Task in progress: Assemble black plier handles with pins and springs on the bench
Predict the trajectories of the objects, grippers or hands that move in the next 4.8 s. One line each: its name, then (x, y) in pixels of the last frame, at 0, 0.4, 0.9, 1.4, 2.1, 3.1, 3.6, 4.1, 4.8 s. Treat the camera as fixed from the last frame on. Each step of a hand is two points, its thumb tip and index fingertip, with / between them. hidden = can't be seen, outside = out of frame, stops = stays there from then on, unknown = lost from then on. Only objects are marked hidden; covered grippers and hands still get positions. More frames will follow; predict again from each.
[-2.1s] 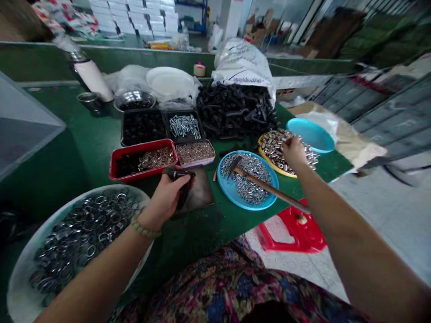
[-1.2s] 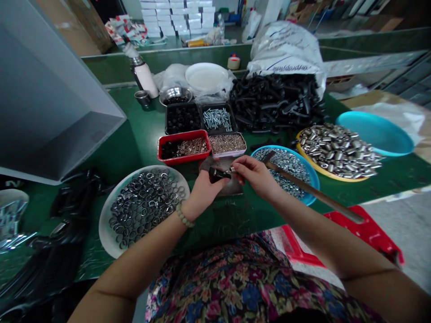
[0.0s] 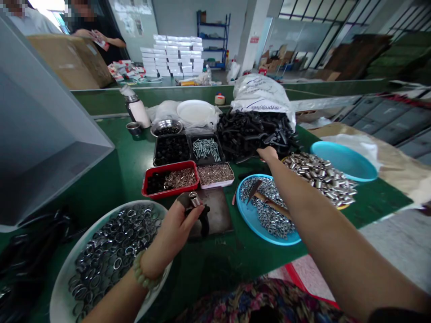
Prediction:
black plastic handle with adjusting screw: (203, 218) (205, 237) (203, 255) (204, 270) (186, 213) (193, 224) (193, 224) (200, 218) (203, 218)
silver coil spring: (194, 199) (198, 201) (208, 211) (208, 218) hidden (210, 211) stops
curved black plastic handle: hidden (239, 159) (240, 245) (243, 266) (206, 208) (201, 205) (201, 205) (204, 203) (205, 202)
wooden-handled hammer: (277, 208) (277, 208) (277, 208) (277, 208) (277, 208) (277, 208) (277, 208) (277, 208) (232, 223)
left hand: (201, 204)/(200, 207) (202, 208)/(197, 219) (211, 221)/(207, 227) (213, 226)/(208, 234) (199, 223)/(201, 224) (170, 170)/(171, 164) (190, 204)/(189, 194) (195, 209)/(197, 193) (198, 225)/(201, 213)

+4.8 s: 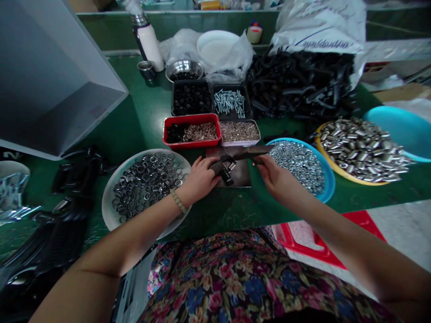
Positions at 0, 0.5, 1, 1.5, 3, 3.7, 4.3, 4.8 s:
curved black plastic handle: (226, 159) (224, 158) (235, 180) (235, 181) stops
wooden-handled hammer: (271, 176) (282, 171) hidden hidden (317, 183) stops
small pink-handled awl: hidden (255, 159) (255, 159) (255, 159) hidden hidden (257, 146) (247, 163)
left hand: (218, 178)/(221, 169) (217, 180)/(220, 168) (224, 169)/(218, 172) (234, 124)/(232, 126) (228, 178)/(225, 177) (229, 179)/(225, 180) (229, 179)/(226, 177) (228, 179)/(227, 175)
right hand: (255, 167)/(248, 161) (267, 164)/(263, 156) (242, 132)/(242, 130) (240, 128)/(239, 127) (238, 158)/(237, 159) (241, 160)/(237, 160) (251, 153)/(249, 151) (247, 161)/(247, 162)

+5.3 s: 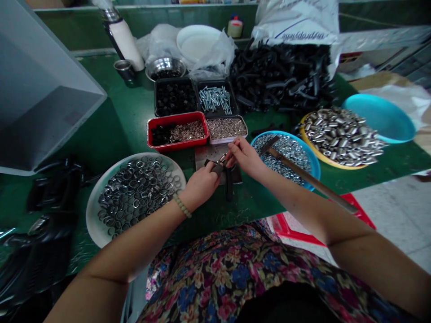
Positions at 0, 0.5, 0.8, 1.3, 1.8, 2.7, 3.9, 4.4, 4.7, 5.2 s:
wooden-handled hammer: (302, 173) (302, 173) (302, 171) (293, 172) (269, 166) (280, 173) (277, 184) (269, 185) (267, 185) (266, 188)
small pink-handled awl: (232, 151) (247, 151) (247, 164) stops
left hand: (218, 177)/(218, 172) (219, 178)/(221, 167) (219, 178)/(220, 168) (219, 178)/(219, 173) (219, 179)/(216, 181) (223, 124)/(221, 124) (226, 168)/(220, 169) (225, 173)/(220, 175) (225, 173)/(221, 174) (220, 177)/(221, 171)
right hand: (227, 143)/(233, 148) (253, 145)/(247, 143) (272, 158)/(276, 146) (279, 165)/(276, 154) (253, 163)/(247, 149) (273, 169)/(268, 151) (269, 176)/(264, 164) (263, 179)/(257, 168) (260, 181)/(255, 171) (260, 184)/(254, 173)

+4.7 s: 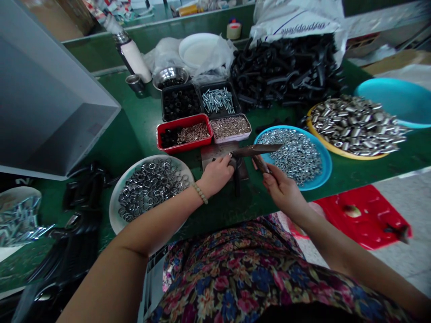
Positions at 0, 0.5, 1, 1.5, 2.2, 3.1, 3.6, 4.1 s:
black plastic handle with adjusting screw: (230, 165) (227, 167) (219, 168) (222, 171) (234, 171) (204, 177) outside hidden
silver coil spring: (231, 156) (230, 156) (226, 156) (227, 157) (236, 145) (199, 166) (18, 242) hidden
curved black plastic handle: (237, 179) (237, 178) (237, 175) (238, 175) (253, 169) (220, 173) (28, 258) hidden
wooden-handled hammer: (271, 179) (270, 182) (268, 173) (306, 163) (318, 174) stops
left hand: (230, 170)/(227, 172) (226, 174)/(227, 169) (219, 190)/(224, 181) (181, 139)/(179, 138) (208, 156)/(208, 148) (210, 186)/(214, 180) (12, 268)/(11, 278) unknown
right hand: (264, 175)/(259, 166) (265, 178)/(259, 168) (256, 176)/(248, 160) (286, 160)/(288, 153) (253, 158)/(252, 168) (212, 179)/(207, 173) unknown

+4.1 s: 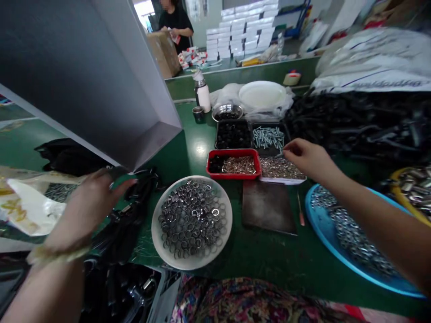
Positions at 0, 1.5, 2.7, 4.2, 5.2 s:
silver screw: (281, 150) (281, 233) hidden (293, 240) (289, 215)
black plastic adjusting knob: hidden (276, 238) hidden (305, 250) (299, 226)
right hand: (282, 153)/(283, 153) (278, 218)/(278, 229) (308, 259)/(291, 240) (312, 254)/(304, 242) (303, 231)/(298, 220)

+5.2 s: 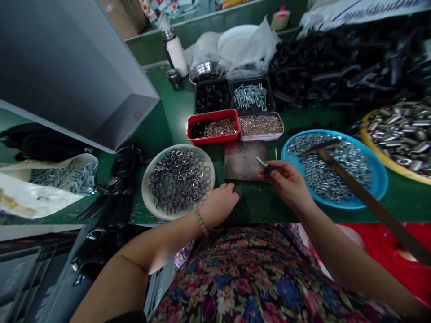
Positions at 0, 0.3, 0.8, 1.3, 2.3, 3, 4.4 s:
silver screw: (261, 162) (247, 181) (241, 182) (246, 183) (255, 184) hidden (257, 185)
black plastic adjusting knob: (269, 170) (256, 192) (252, 194) (257, 194) (268, 192) (254, 191) hidden
left hand: (234, 199)/(235, 198) (239, 181)/(240, 176) (238, 173)/(235, 174) (243, 180)/(239, 178) (250, 181)/(263, 176) unknown
right hand: (271, 172)/(269, 166) (260, 194)/(253, 186) (257, 196)/(248, 188) (261, 198)/(252, 189) (268, 193)/(263, 187) (252, 191)/(247, 187) (268, 195)/(255, 188)

